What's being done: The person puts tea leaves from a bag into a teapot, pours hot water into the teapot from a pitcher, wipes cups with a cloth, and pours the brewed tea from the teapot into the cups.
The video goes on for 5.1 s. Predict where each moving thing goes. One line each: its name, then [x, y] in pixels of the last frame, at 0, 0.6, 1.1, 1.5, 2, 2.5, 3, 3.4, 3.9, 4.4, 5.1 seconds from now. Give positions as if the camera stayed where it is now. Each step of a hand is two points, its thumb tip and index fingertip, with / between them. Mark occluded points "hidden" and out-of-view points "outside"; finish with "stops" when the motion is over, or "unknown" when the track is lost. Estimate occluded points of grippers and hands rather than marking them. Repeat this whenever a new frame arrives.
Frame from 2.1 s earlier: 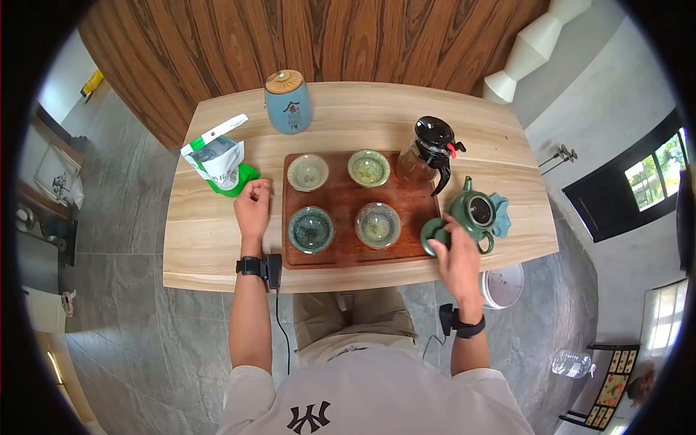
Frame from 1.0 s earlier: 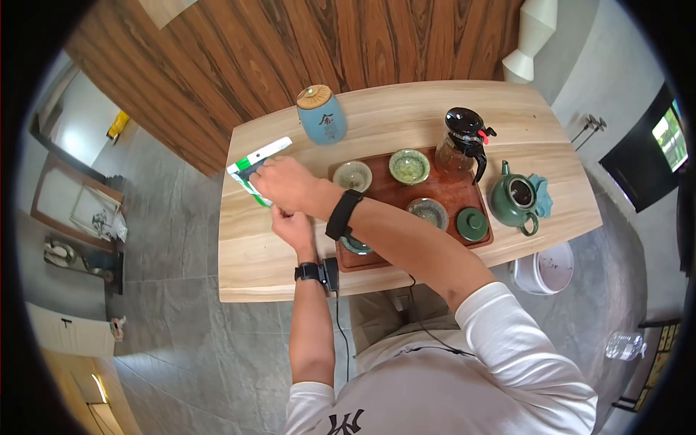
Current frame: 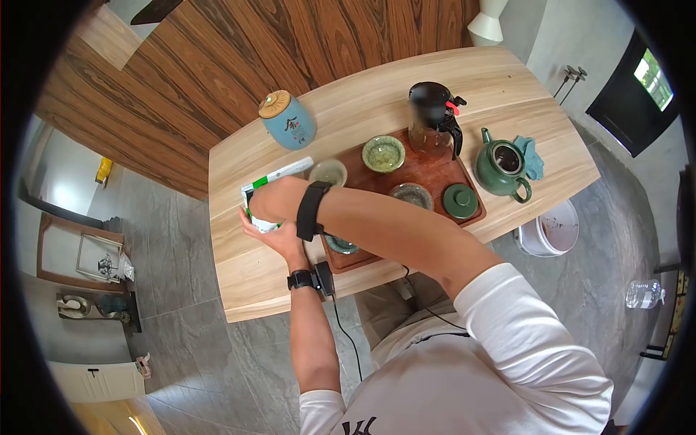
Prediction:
glass pitcher with black lid: [432, 120] [432, 120] [432, 120] [432, 120] [432, 120] [432, 120] [429, 116] [429, 116] [452, 115] [535, 135] [549, 158]
left hand: [289, 207]/[242, 207] [299, 202]/[243, 203] [290, 203]/[254, 204] [284, 194]/[253, 202] [283, 195]/[259, 203] [278, 198]/[240, 211] [248, 230]/[236, 220] [250, 227]/[242, 221] [238, 223]/[244, 221] [506, 128]/[508, 95] [498, 170]/[534, 130]
right hand: [273, 216]/[278, 212] [269, 215]/[271, 209] [267, 219]/[271, 212] [422, 188]/[406, 182] [510, 159]/[507, 155] [511, 164]/[511, 158] [455, 127]/[452, 134] [449, 123]/[447, 141] [485, 108]/[484, 124] [578, 105]/[563, 139] [550, 123]/[563, 157]

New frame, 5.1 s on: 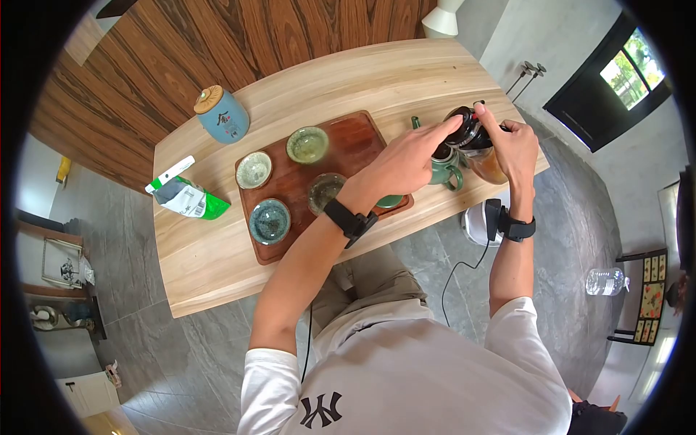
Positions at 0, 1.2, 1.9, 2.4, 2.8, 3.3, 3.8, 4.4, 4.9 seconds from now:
glass pitcher with black lid: [478, 145] [472, 145] [472, 143] [471, 141] [473, 138] [473, 136] [475, 133] [477, 129] [480, 143]
left hand: [418, 157]/[459, 115] [408, 164]/[448, 126] [409, 160]/[445, 121] [408, 157]/[442, 119] [409, 156]/[441, 116] [409, 154]/[441, 115] [412, 153]/[443, 112] [416, 150]/[447, 108] [429, 154]/[457, 111]
right hand: [479, 107]/[497, 143] [456, 111]/[492, 141] [454, 105]/[491, 135] [451, 101]/[489, 130] [451, 98]/[491, 126] [451, 95]/[492, 125] [453, 92]/[493, 123] [456, 89]/[499, 121] [476, 98]/[505, 131]

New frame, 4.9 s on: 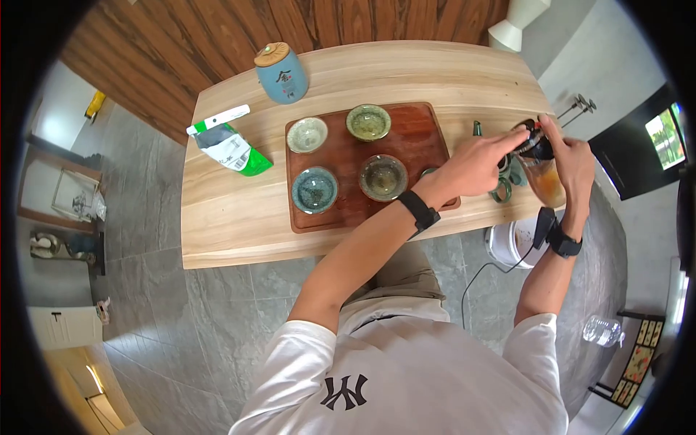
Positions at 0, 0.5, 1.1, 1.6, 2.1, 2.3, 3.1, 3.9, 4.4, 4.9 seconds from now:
green teapot lid: [430, 175] [430, 175] [430, 175] [430, 175] [430, 175] [440, 185] [493, 154] stops
glass pitcher with black lid: [539, 163] [549, 121] [428, 98] stops
blue cloth: [517, 174] [517, 174] [517, 174] [517, 174] [517, 174] [517, 174] hidden [520, 161] [528, 164] [522, 167]
left hand: [492, 161]/[527, 128] [547, 111]/[580, 94] [404, 107]/[441, 76] [403, 110]/[439, 74] [425, 101]/[444, 70] [433, 106]/[449, 74] [431, 110]/[448, 72] [430, 152]/[440, 121] [367, 171]/[369, 152] [315, 177]/[310, 158]
right hand: [544, 120]/[560, 158] [593, 110]/[577, 129] [460, 94]/[447, 104] [456, 95]/[442, 112] [449, 169]/[454, 160] [437, 193]/[442, 178] [497, 150]/[502, 142] [527, 159]/[530, 163] [545, 148]/[545, 149] [515, 173]/[529, 166]

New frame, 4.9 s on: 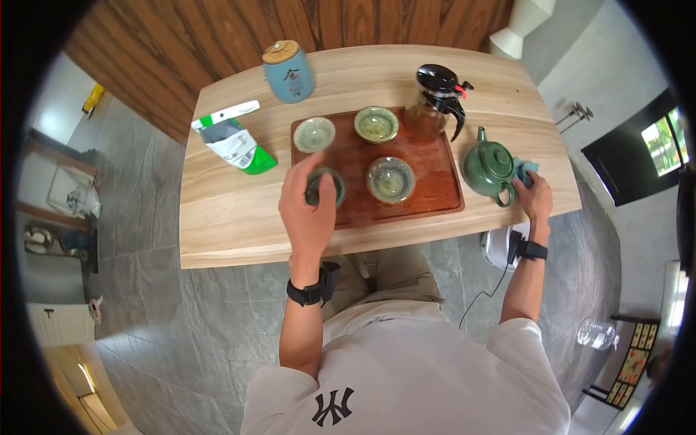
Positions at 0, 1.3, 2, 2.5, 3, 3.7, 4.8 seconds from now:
blue cloth: [525, 172] [306, 166] [310, 182] [316, 184] [418, 140] [342, 141] [422, 145]
left hand: [326, 176]/[322, 156] [339, 207]/[302, 171] [337, 205]/[309, 171] [342, 207]/[314, 175] [349, 209]/[309, 166] [345, 207]/[309, 171] [353, 204]/[310, 162]
right hand: [516, 178]/[530, 171] [329, 183]/[325, 171] [324, 204]/[320, 202] [330, 177]/[322, 157] [415, 141]/[432, 127] [329, 184]/[320, 158] [422, 150]/[435, 131]

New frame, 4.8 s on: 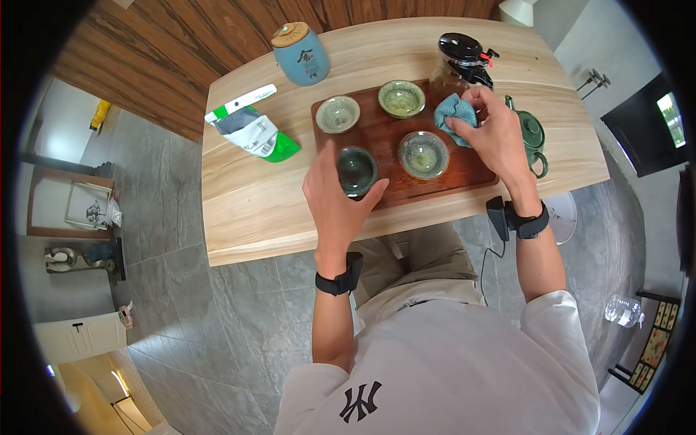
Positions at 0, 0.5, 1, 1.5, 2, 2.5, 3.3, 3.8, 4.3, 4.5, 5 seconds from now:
blue cloth: [456, 116] [427, 144] [427, 156] [436, 98] [338, 102] [338, 113] [398, 91] [399, 98] [544, 91] [559, 114] [550, 132]
left hand: [387, 183]/[338, 143] [434, 174]/[411, 132] [436, 178]/[414, 135] [432, 169]/[405, 124] [355, 127]/[318, 91] [357, 130]/[313, 88] [412, 121]/[388, 70] [415, 121]/[396, 80] [411, 120]/[392, 78] [413, 122]/[391, 76] [419, 128]/[397, 98]
right hand: [455, 122]/[466, 101] [432, 153]/[432, 131] [439, 163]/[436, 151] [440, 109]/[440, 75] [342, 101]/[342, 84] [344, 122]/[335, 118] [410, 89]/[409, 83] [407, 102]/[402, 94] [555, 101]/[552, 87] [564, 118]/[567, 110] [554, 154]/[544, 160]

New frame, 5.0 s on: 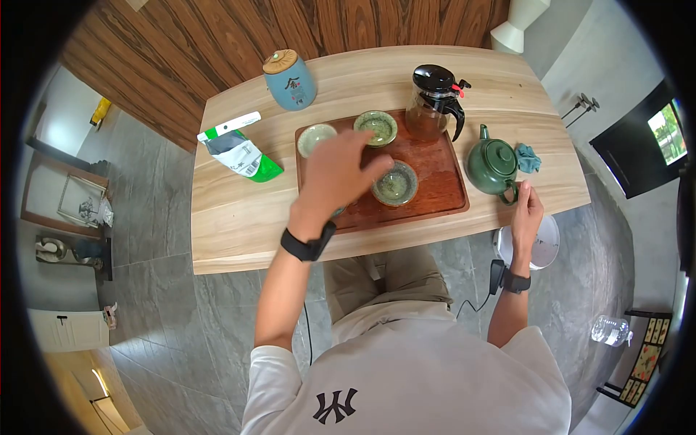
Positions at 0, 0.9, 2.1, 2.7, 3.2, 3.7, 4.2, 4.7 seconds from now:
green teapot lid: [500, 158] [500, 158] [354, 122] [349, 126] [350, 124] [350, 122] [388, 108] [416, 129]
green ceramic teapot: [492, 166] [492, 177] [350, 138] [346, 142] [350, 138] [350, 138] [371, 125] [405, 143]
left hand: [386, 158]/[368, 129] [412, 198]/[395, 153] [380, 181]/[352, 135] [375, 181]/[347, 137] [376, 179]/[348, 133] [378, 178]/[349, 132] [417, 180]/[396, 125] [438, 194]/[424, 139]
right hand: [526, 180]/[517, 186] [525, 186]/[519, 204] [390, 114]/[388, 136] [377, 115]/[379, 136] [379, 112]/[382, 131] [383, 111]/[384, 135] [433, 115]/[426, 139] [452, 128]/[451, 158]

